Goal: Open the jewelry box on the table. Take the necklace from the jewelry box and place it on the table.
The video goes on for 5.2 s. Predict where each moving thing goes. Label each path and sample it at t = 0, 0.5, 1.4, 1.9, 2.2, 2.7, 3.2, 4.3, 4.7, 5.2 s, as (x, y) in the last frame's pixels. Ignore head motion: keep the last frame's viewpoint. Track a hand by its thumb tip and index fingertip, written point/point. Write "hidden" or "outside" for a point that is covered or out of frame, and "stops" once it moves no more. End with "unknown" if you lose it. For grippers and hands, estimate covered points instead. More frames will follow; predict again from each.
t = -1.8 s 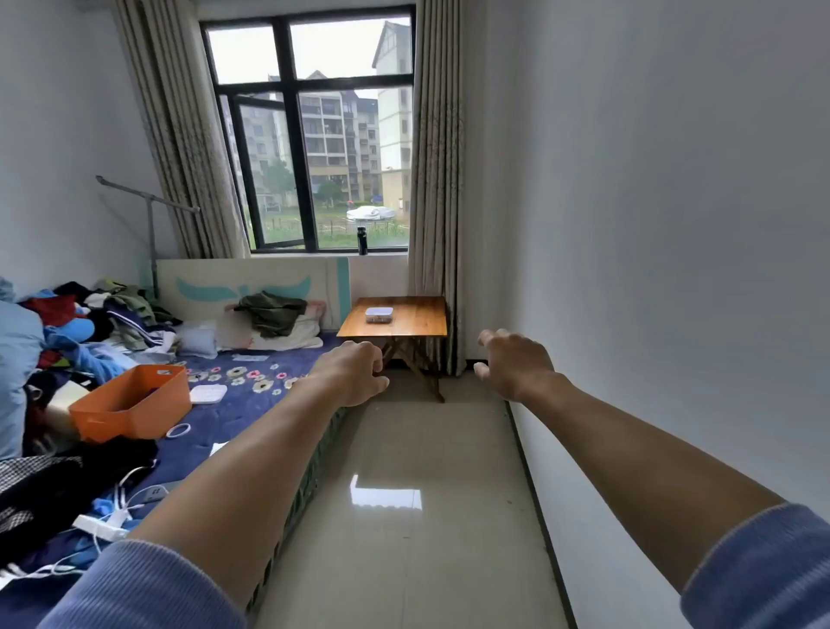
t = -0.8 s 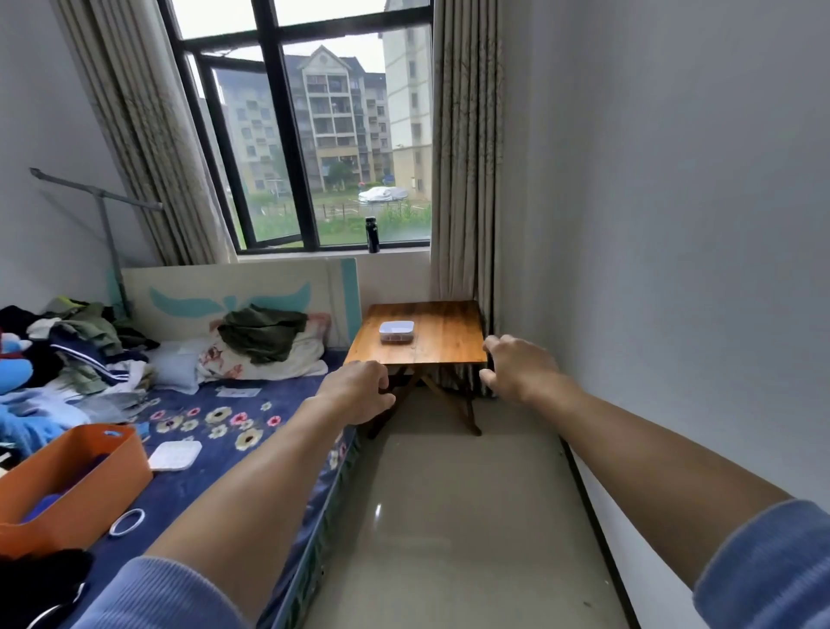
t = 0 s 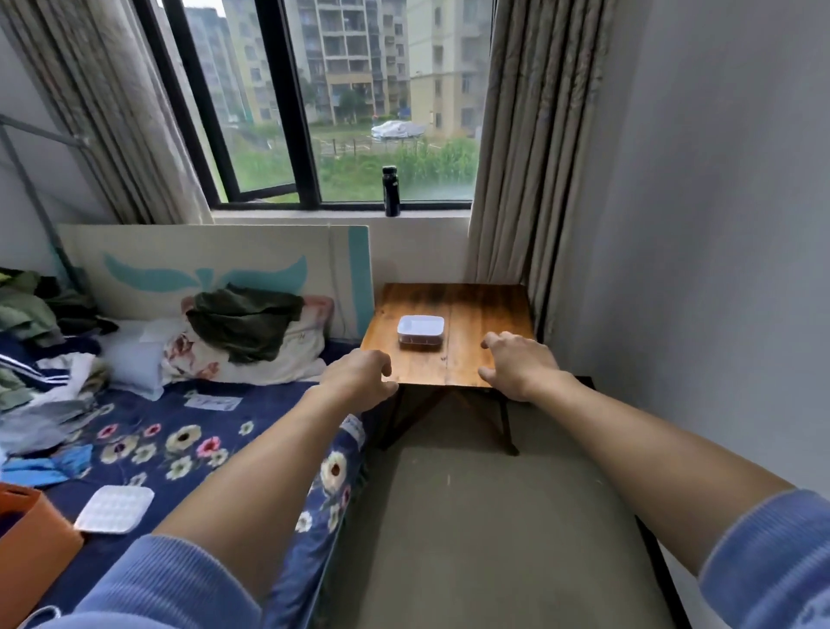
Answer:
left hand: (398, 382)/(390, 373) (398, 319)/(392, 317) (397, 298)/(392, 301) (396, 318)/(394, 323) (397, 315)/(401, 327) (399, 323)/(401, 329) (398, 329)/(401, 332) (399, 330)/(401, 333) (391, 322)/(394, 324) (416, 330)/(420, 335)
right hand: (478, 365)/(483, 344) (450, 309)/(454, 300) (432, 308)/(436, 306) (426, 333)/(425, 318) (427, 337)/(425, 321) (434, 294)/(436, 299) (448, 309)/(450, 308) (423, 325)/(423, 326) (430, 303)/(427, 303) (424, 328)/(420, 325)

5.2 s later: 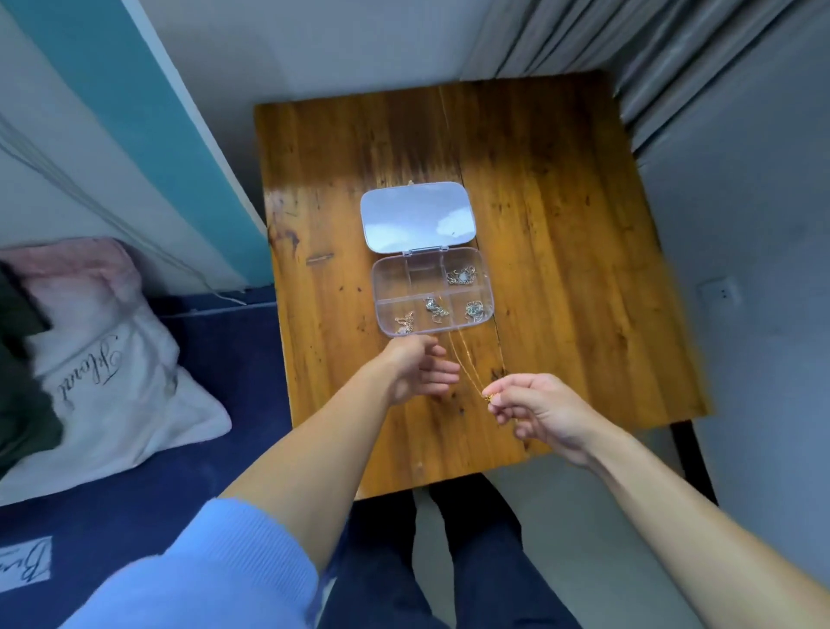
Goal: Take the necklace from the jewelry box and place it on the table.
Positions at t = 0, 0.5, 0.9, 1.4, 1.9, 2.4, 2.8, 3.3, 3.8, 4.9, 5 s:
gold necklace with gold pendant: (467, 366) (480, 394) (452, 391) (425, 393) (391, 391) (382, 381) (388, 397) stops
rose-gold necklace with small flower pendant: (405, 323) (405, 323) (405, 323) (405, 323) (405, 323) (405, 323) (405, 323) (389, 321) (390, 315) (454, 293) (453, 296)
left hand: (433, 344)/(446, 356) (455, 335)/(459, 334) (408, 347)/(409, 350) (373, 348)/(365, 337) (345, 317)/(348, 310) (358, 302)/(356, 296) (341, 307)/(340, 301) (333, 324)/(335, 320) (328, 316)/(329, 312) (420, 300)/(419, 305) (422, 300)/(418, 308)
right hand: (491, 403)/(480, 400) (515, 442)/(512, 440) (494, 427)/(503, 434) (468, 432)/(491, 437) (422, 458)/(444, 464) (390, 465)/(413, 472) (414, 324)/(418, 332) (398, 305)/(394, 308) (399, 298)/(396, 304) (491, 290)/(487, 282) (494, 301)/(480, 292)

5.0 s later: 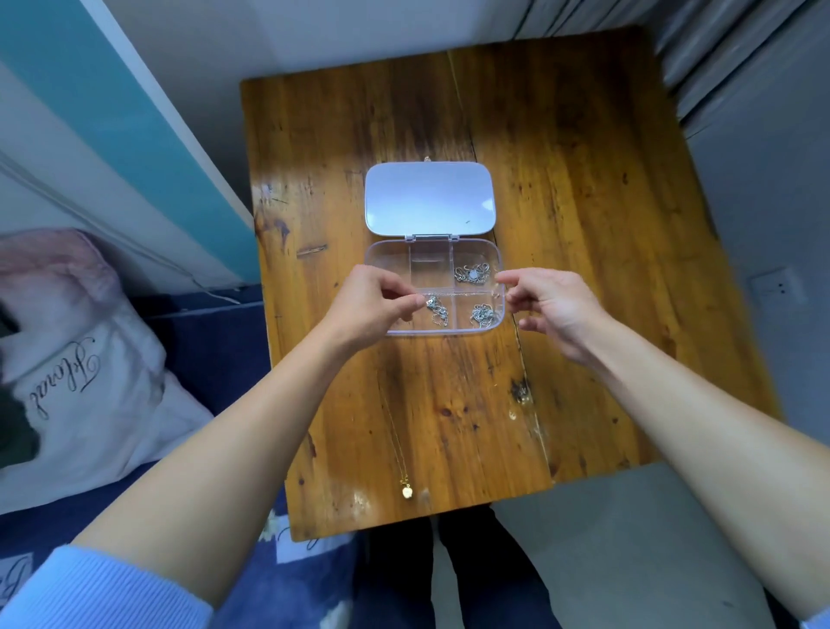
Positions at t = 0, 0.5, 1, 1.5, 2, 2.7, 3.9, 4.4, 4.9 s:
clear jewelry box with white lid: (432, 259) (432, 259) (432, 259) (432, 259) (432, 259) (432, 259) (432, 259) (406, 220) (410, 217)
rose-gold necklace with small flower pendant: (463, 292) (454, 332) (412, 325) (389, 325) (373, 330) (426, 371) (425, 390) (429, 406) (429, 406)
silver necklace with small crystal pendant: (437, 309) (437, 309) (437, 309) (437, 309) (437, 309) (437, 309) (437, 309) (437, 309) (417, 268)
left hand: (426, 297)/(421, 306) (418, 306)/(415, 318) (407, 305)/(398, 321) (377, 308)/(380, 316) (346, 296)/(325, 314) (358, 384)/(361, 396) (457, 462)/(442, 474) (363, 315)/(358, 319) (400, 264)/(408, 263)
right hand: (513, 297)/(495, 287) (486, 363)/(484, 361) (423, 355)/(422, 343) (403, 326)/(392, 305) (403, 344)/(406, 353) (487, 330)/(491, 330) (424, 320)/(410, 324) (451, 291)/(438, 289) (473, 287)/(462, 283)

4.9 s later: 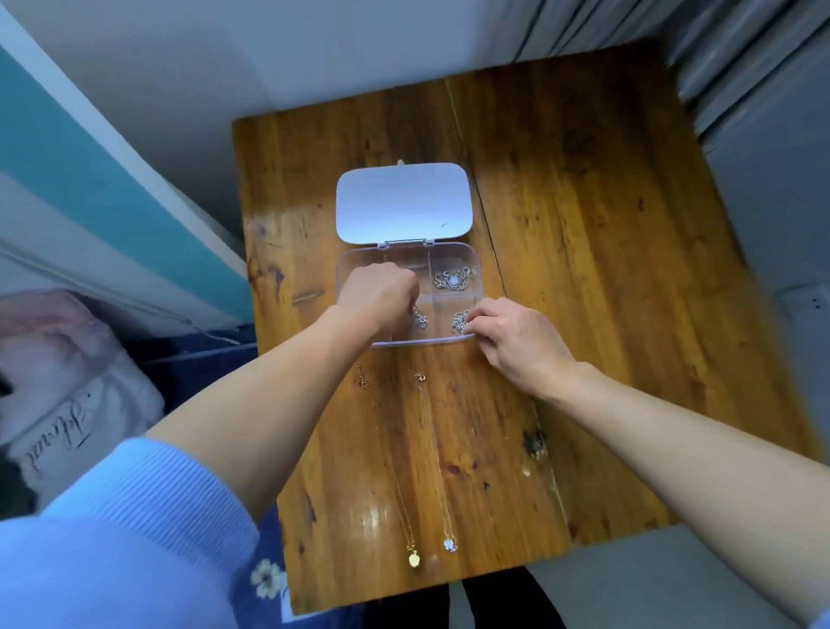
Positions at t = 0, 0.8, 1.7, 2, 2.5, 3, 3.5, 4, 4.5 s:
silver necklace with small crystal pendant: (418, 315) (416, 312) (309, 317) (295, 308) (331, 323) (411, 351) (470, 377) (516, 416) (475, 445)
left hand: (400, 309)/(409, 306) (390, 300)/(384, 305) (308, 309)/(304, 321) (289, 313)/(287, 321) (302, 311)/(305, 305) (354, 340)/(348, 319) (384, 347)/(387, 320) (446, 456)/(447, 452) (483, 520)/(477, 534)
right hand: (479, 334)/(467, 329) (473, 323)/(469, 305) (347, 336)/(343, 313) (321, 326)/(333, 295) (364, 335)/(368, 341) (474, 357)/(472, 365) (550, 401)/(544, 402) (578, 358)/(577, 358) (465, 362)/(453, 356)

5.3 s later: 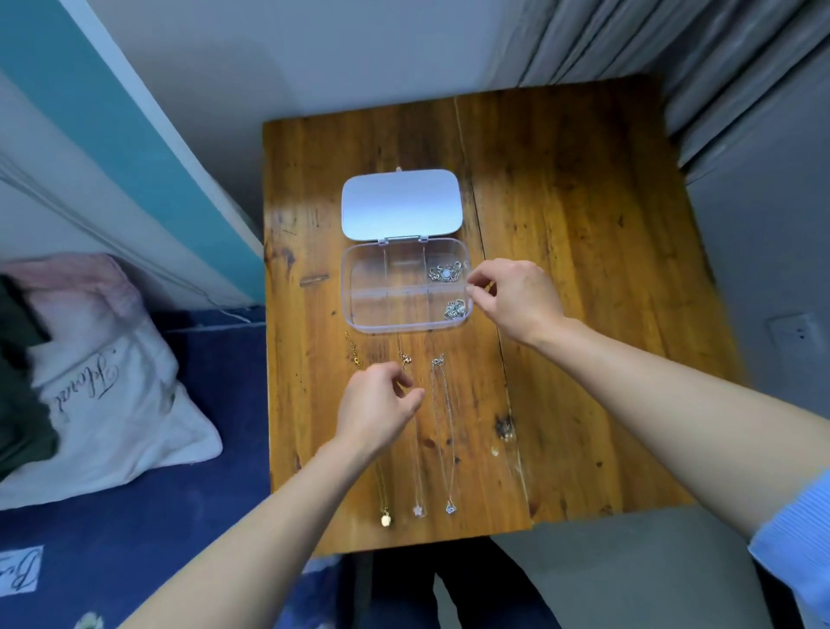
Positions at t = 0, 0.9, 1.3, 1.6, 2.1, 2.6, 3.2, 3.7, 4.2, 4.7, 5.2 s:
silver necklace with round pendant: (455, 309) (456, 301) (456, 298) (488, 306) (503, 314) (492, 285) (500, 295) (518, 300) (523, 294) (522, 288) (497, 360)
left hand: (422, 388)/(412, 391) (401, 317)/(392, 323) (412, 306)/(411, 312) (445, 301)/(460, 296) (461, 304)/(457, 311) (431, 272)/(437, 280) (427, 299)/(440, 294) (467, 294)/(470, 300) (467, 297)/(476, 306) (466, 283)/(457, 290) (466, 428)/(468, 435)
right hand: (471, 283)/(468, 283) (447, 292)/(444, 295) (487, 292)/(483, 293) (522, 303)/(522, 303) (538, 312)/(522, 305) (548, 293)/(547, 297) (545, 262)/(536, 270) (566, 249)/(549, 250) (578, 242)/(568, 249) (570, 243)/(558, 253) (514, 290)/(520, 299)

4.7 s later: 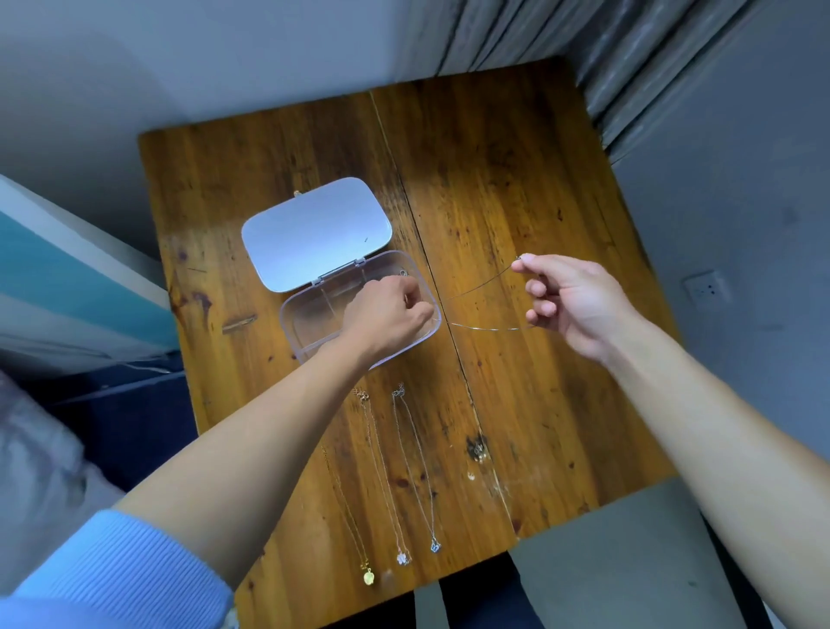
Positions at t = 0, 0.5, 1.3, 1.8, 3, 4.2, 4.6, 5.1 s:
silver necklace with round pendant: (477, 309) (462, 386) (451, 449) (455, 454) stops
silver necklace with pale stone pendant: (394, 287) (394, 287) (394, 287) (394, 287) (387, 293) (479, 276) (482, 303) (505, 399)
left hand: (416, 308)/(409, 319) (440, 464)/(443, 474) (493, 515)/(469, 522) (363, 387)/(352, 382) (350, 369)/(351, 371) (426, 279)/(426, 286) (417, 280)/(434, 299) (445, 343)/(459, 342)
right hand: (522, 258)/(510, 269) (469, 311)/(477, 320) (431, 373)/(433, 365) (409, 287)/(408, 289) (387, 279)/(393, 280) (534, 277)/(528, 263) (549, 338)/(541, 333) (547, 456)/(549, 451)

